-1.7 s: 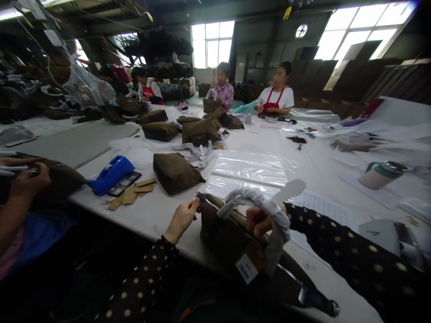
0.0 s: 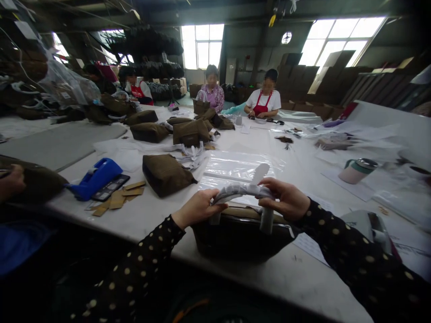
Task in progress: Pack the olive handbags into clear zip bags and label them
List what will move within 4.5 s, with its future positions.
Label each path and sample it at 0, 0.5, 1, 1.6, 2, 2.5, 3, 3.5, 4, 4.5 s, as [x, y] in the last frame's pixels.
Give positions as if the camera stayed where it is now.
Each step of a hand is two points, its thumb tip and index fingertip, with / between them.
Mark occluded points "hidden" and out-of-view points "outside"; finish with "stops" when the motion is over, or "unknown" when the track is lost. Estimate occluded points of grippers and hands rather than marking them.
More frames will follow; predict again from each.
olive handbag: [241, 233] [235, 226] [234, 224] [234, 225] [235, 228] [235, 216] [239, 218] [236, 199] stops
clear zip bag: [239, 170] [239, 170] [239, 170] [239, 170] [239, 170] [239, 170] [239, 170] [241, 180] [240, 181] [236, 179]
left hand: [227, 205]/[220, 206] [223, 195]/[221, 196] [221, 192]/[218, 197] [215, 258]/[219, 259] [215, 259]/[230, 251] [238, 212]/[239, 196] [230, 204]/[230, 189] [224, 185]/[222, 185] [221, 181]/[221, 182] [224, 174]/[219, 175]
right hand: [258, 202]/[256, 188] [255, 204]/[250, 183] [252, 193]/[251, 198] [251, 261]/[247, 257] [256, 264]/[251, 265] [236, 214]/[238, 198] [250, 210]/[254, 192] [247, 199]/[245, 193] [255, 186]/[253, 190] [245, 187]/[251, 183]

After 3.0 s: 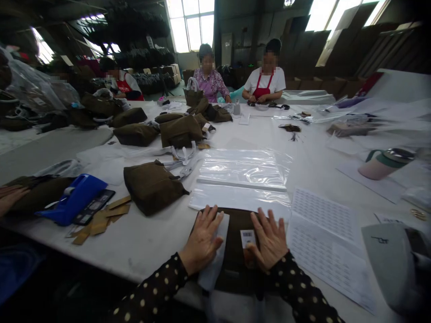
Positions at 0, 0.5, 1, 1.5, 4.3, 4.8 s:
olive handbag: [236, 249] [232, 221] [232, 221] [232, 221] hidden outside
clear zip bag: [242, 184] [240, 187] [238, 191] [233, 188] hidden [256, 319]
left hand: [222, 235]/[222, 213] [221, 194]/[218, 194] [215, 193]/[216, 194] [219, 183]/[213, 185] unknown
right hand: [249, 237]/[253, 213] [247, 211]/[245, 202] [256, 194]/[254, 199] [245, 195]/[252, 190] unknown

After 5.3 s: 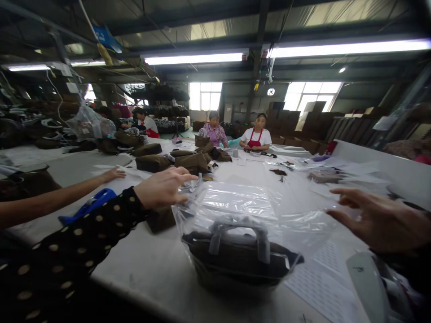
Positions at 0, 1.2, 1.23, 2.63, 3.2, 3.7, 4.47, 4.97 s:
olive handbag: [239, 257] [229, 260] [229, 260] [240, 253] [243, 255] [240, 227] [235, 244] [233, 237]
clear zip bag: [246, 242] [236, 246] [236, 246] [239, 234] [245, 236] [244, 208] [234, 265] [234, 255]
left hand: [191, 195]/[198, 182] [238, 222]/[232, 218] [238, 224]/[233, 219] [181, 184]/[177, 188] [181, 186]/[187, 176] [198, 158]/[198, 164] [183, 261]/[184, 275] [260, 291]/[268, 293]

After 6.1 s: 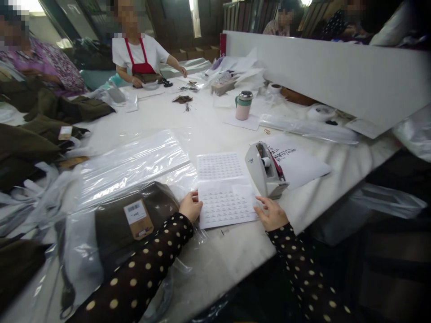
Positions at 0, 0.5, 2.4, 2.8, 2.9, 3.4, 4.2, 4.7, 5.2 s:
olive handbag: [121, 235] [121, 235] [121, 235] [121, 235] [121, 235] [128, 246] [109, 253] [100, 253] [102, 265]
clear zip bag: [131, 251] [131, 251] [131, 251] [131, 251] [131, 251] [152, 257] [148, 250] [157, 238] [140, 241]
sheet of label stickers: [228, 204] [226, 203] [219, 209] [222, 219] [219, 217] [221, 205] stops
small label sticker: hidden hidden hidden [254, 195] [256, 193] [63, 243] hidden hidden hidden
right hand: [257, 206]/[256, 198] [243, 202]/[243, 198] [248, 200]/[248, 202] [254, 197]/[257, 202] [256, 193]/[257, 198] [43, 248]/[88, 236] [66, 237]/[83, 223] outside unknown

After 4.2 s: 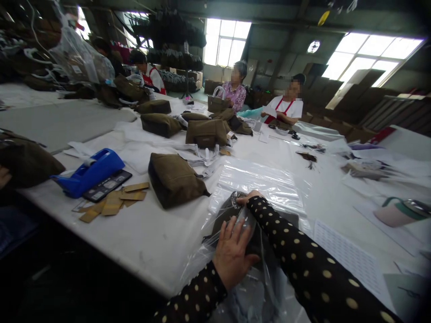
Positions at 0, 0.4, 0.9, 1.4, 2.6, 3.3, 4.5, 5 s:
olive handbag: [253, 233] [258, 231] [260, 241] [262, 253] [262, 214] [260, 232] [256, 223] [257, 225]
clear zip bag: [249, 251] [250, 247] [256, 242] [265, 234] [260, 235] [253, 253] [241, 236] [241, 237]
left hand: [255, 259]/[248, 228] [192, 286]/[191, 276] [144, 269]/[187, 230] [214, 234]/[213, 214] [220, 261]/[222, 266] [250, 246]/[248, 248] [267, 260]/[271, 242] [266, 261]/[271, 243]
right hand: [237, 199]/[246, 199] [207, 267]/[189, 258] unknown

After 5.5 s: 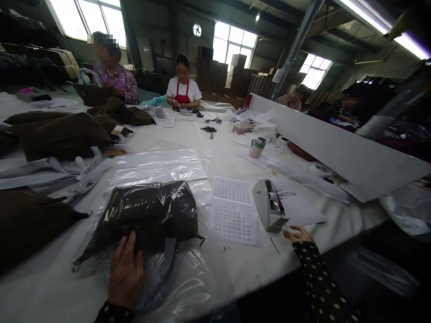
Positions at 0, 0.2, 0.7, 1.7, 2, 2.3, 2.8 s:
olive handbag: [148, 220] [148, 221] [139, 225] [150, 223] [134, 240] [127, 246] [124, 252]
clear zip bag: [148, 240] [148, 245] [145, 251] [159, 253] [135, 262] [126, 266] [120, 270]
left hand: [141, 254]/[133, 235] [140, 254]/[132, 235] [134, 261]/[118, 245] outside outside outside [136, 296]/[134, 271]

